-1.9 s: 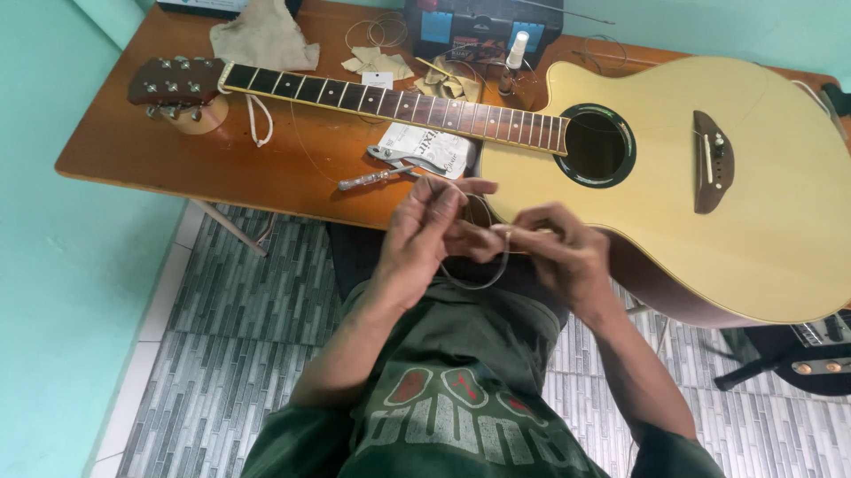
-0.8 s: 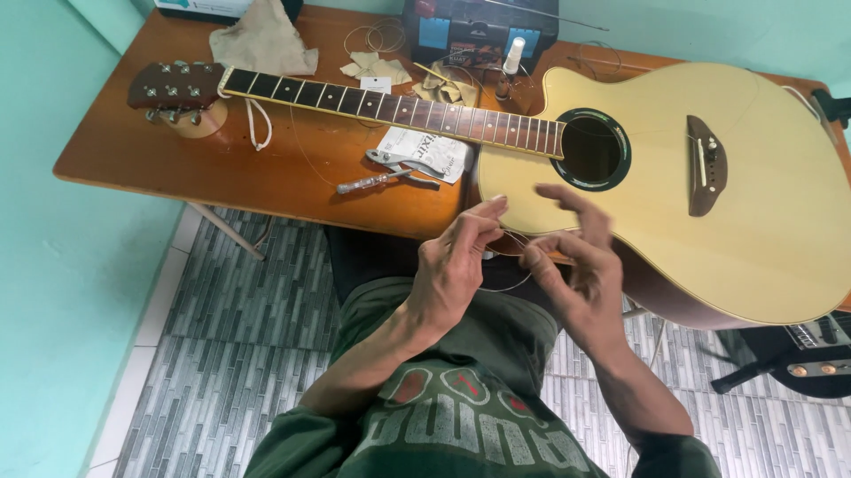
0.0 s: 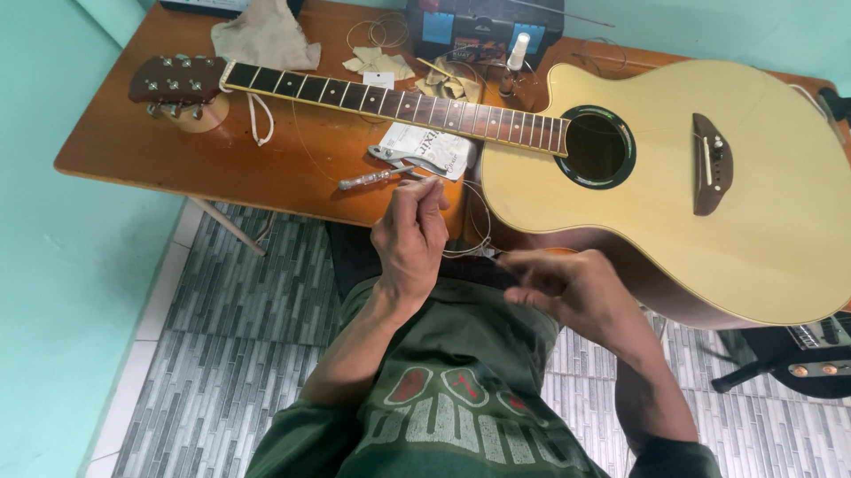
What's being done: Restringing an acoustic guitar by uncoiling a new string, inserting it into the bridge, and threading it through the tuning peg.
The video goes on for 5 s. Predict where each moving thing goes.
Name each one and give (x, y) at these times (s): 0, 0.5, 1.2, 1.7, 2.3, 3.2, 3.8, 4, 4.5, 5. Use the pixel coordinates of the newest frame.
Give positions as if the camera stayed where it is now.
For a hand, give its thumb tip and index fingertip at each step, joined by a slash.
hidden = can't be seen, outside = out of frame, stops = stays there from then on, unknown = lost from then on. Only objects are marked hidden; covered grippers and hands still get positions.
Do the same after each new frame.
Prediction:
coiled metal guitar string: (459, 219) (487, 235) (485, 225) (482, 225) (497, 237) (478, 216) (500, 252) (489, 248) (505, 267) (497, 244)
left hand: (435, 187)/(440, 187) (478, 209)/(481, 206) (458, 195)/(460, 199) (452, 183)/(462, 188) (510, 223)/(507, 225) (468, 196)/(467, 199) (479, 220)/(479, 234) (459, 207)/(468, 220) (475, 209)/(486, 220) (473, 216)/(480, 221)
right hand: (513, 296)/(503, 262) (503, 248)/(498, 244) (537, 269)/(522, 271) (536, 299)/(502, 293) (543, 235)/(527, 222) (552, 297)/(533, 274) (506, 264)/(618, 222) (543, 262)/(573, 196) (552, 247)/(545, 217) (556, 255)/(596, 228)

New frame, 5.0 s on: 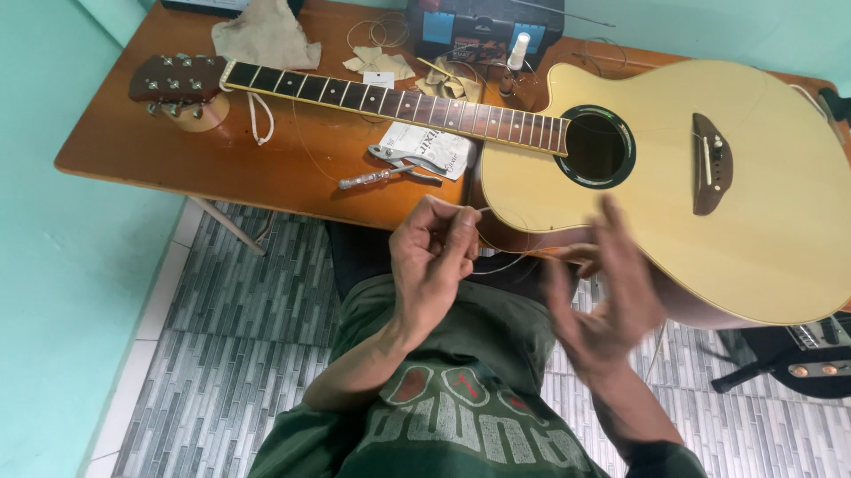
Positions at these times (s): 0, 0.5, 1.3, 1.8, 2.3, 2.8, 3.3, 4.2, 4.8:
coiled metal guitar string: (495, 243) (500, 249) (497, 245) (483, 241) (486, 242) (492, 256) (478, 231) (501, 267) (486, 271)
left hand: (471, 215)/(478, 220) (477, 220)/(485, 225) (461, 212)/(467, 196) (458, 196)/(473, 190) (469, 205)/(480, 196) (492, 213)/(498, 213) (455, 199)/(468, 187) (498, 232)/(508, 223) (475, 242)/(487, 229)
right hand: (554, 253)/(593, 226) (505, 239)/(516, 209) (708, 218)/(576, 215) (630, 301)/(539, 241) (524, 285)/(518, 269) (594, 299)/(608, 276) (574, 262)/(546, 240) (534, 236)/(546, 177) (485, 262)/(488, 215)

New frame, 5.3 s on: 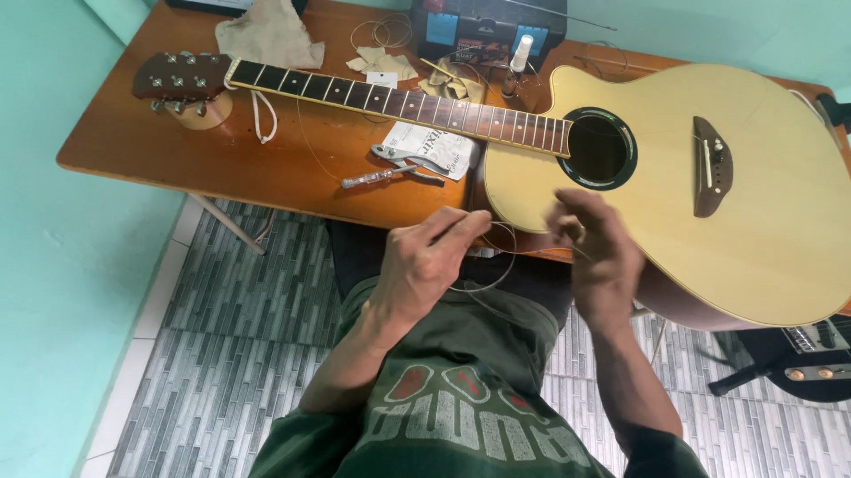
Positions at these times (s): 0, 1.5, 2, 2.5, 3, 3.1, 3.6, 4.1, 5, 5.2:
coiled metal guitar string: (480, 258) (489, 237) (476, 232) (498, 279) (505, 297) (500, 284) (497, 257) (503, 281) (509, 300) (498, 289)
left hand: (476, 225)/(493, 219) (463, 206)/(476, 191) (449, 206)/(461, 192) (502, 244)/(518, 234) (516, 265)/(546, 258) (505, 252)/(523, 250) (483, 219)/(495, 204) (492, 231)/(500, 211) (513, 263)/(520, 241) (493, 236)/(493, 199)
right hand: (600, 279)/(562, 192) (645, 284)/(616, 302) (554, 270)/(558, 213) (558, 197)/(540, 201) (510, 218)/(496, 222) (513, 216)/(498, 215) (539, 250)/(550, 216) (532, 239)/(555, 215) (550, 248)/(549, 234) (552, 260)/(534, 254)

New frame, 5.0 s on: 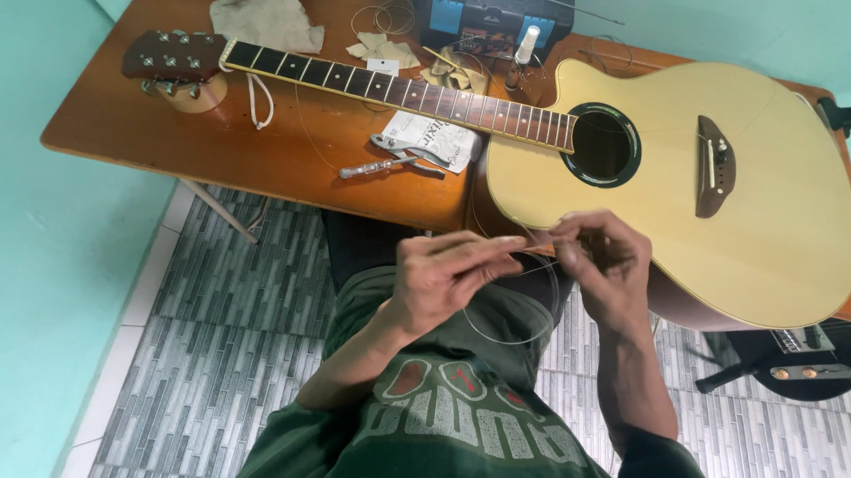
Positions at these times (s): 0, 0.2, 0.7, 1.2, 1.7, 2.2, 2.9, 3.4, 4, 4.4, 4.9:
coiled metal guitar string: (512, 297) (502, 287) (507, 301) (506, 309) (508, 293) (509, 315) (501, 303) (505, 271) (504, 265) (509, 260) (486, 247)
left hand: (519, 261)/(527, 239) (500, 233)/(502, 195) (513, 256)/(539, 239) (510, 261)/(530, 242) (510, 268)/(512, 244) (513, 288)/(530, 298) (514, 260)/(534, 238) (500, 229)/(511, 221) (500, 226)/(508, 220) (500, 225)/(512, 220) (480, 208)/(491, 203)
right hand: (554, 246)/(553, 232) (557, 259)/(539, 252) (545, 255)/(531, 252) (556, 266)/(539, 265) (559, 265)/(542, 263) (563, 235)/(539, 243) (541, 259)/(528, 256) (509, 277)/(538, 208) (564, 236)/(525, 213) (623, 216)/(551, 192) (598, 218)/(557, 273)

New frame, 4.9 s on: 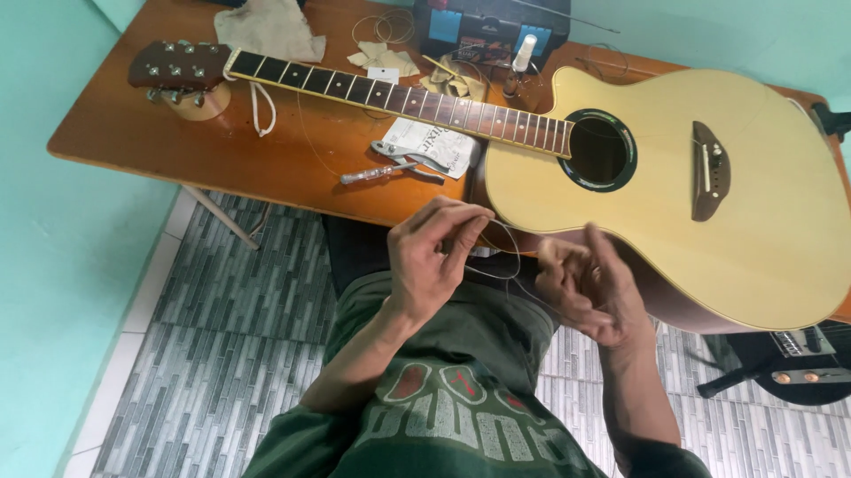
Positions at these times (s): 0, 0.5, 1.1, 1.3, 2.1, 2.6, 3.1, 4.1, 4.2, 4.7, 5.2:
coiled metal guitar string: (487, 250) (474, 229) (489, 251) (494, 254) (489, 255) (488, 243) (479, 237) (465, 265) (469, 267) (483, 281) (481, 285)
left hand: (480, 211)/(491, 206) (459, 200)/(466, 200) (490, 231)/(502, 221) (495, 238)/(510, 241) (472, 223)/(488, 237) (476, 218)/(491, 224) (446, 206)/(466, 211) (458, 221)/(466, 216) (461, 225)/(469, 220) (481, 234)/(488, 233) (485, 237)/(492, 238)
right hand: (597, 222)/(556, 275) (551, 234)/(591, 201) (521, 229)/(506, 197) (530, 232)/(498, 210) (655, 204)/(519, 200) (626, 200)/(553, 204) (515, 249)/(529, 204) (528, 252)/(519, 255) (528, 249)/(516, 257) (542, 220)/(530, 225) (546, 214)/(534, 218)

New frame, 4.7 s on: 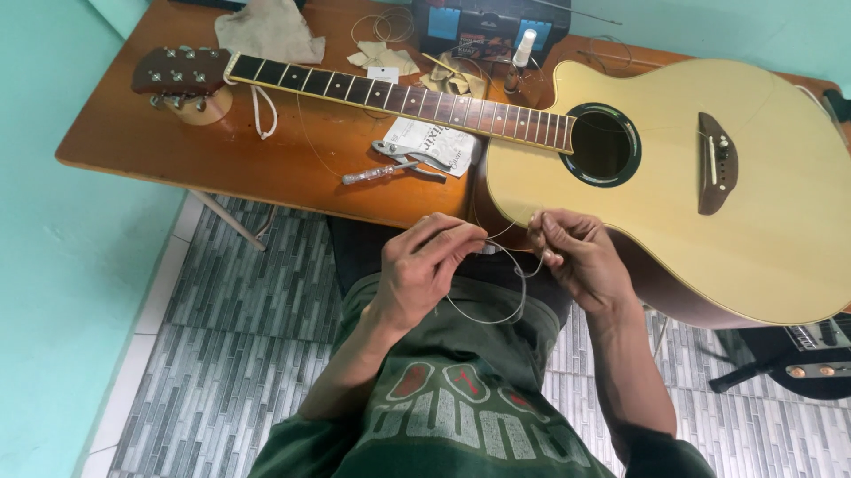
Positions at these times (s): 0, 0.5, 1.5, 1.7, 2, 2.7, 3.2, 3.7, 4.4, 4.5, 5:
coiled metal guitar string: (484, 280) (482, 285) (473, 228) (454, 238) (468, 261) (505, 259) (491, 238) (477, 228) (502, 254) (495, 256) (513, 273)
left hand: (480, 233)/(488, 233) (484, 237)/(491, 238) (453, 209)/(464, 202) (437, 199)/(447, 196) (459, 217)/(464, 222) (484, 221)/(495, 219) (466, 207)/(470, 201) (451, 197)/(454, 186) (492, 235)/(502, 214) (481, 234)/(495, 221) (499, 243)/(516, 250)
right hand: (544, 218)/(532, 223) (547, 211)/(536, 215) (542, 235)/(521, 213) (562, 249)/(548, 267) (560, 250)/(551, 244) (572, 210)/(564, 201) (525, 240)/(520, 264) (573, 231)/(516, 227) (544, 235)/(518, 263) (557, 237)/(533, 256) (576, 206)/(564, 221)

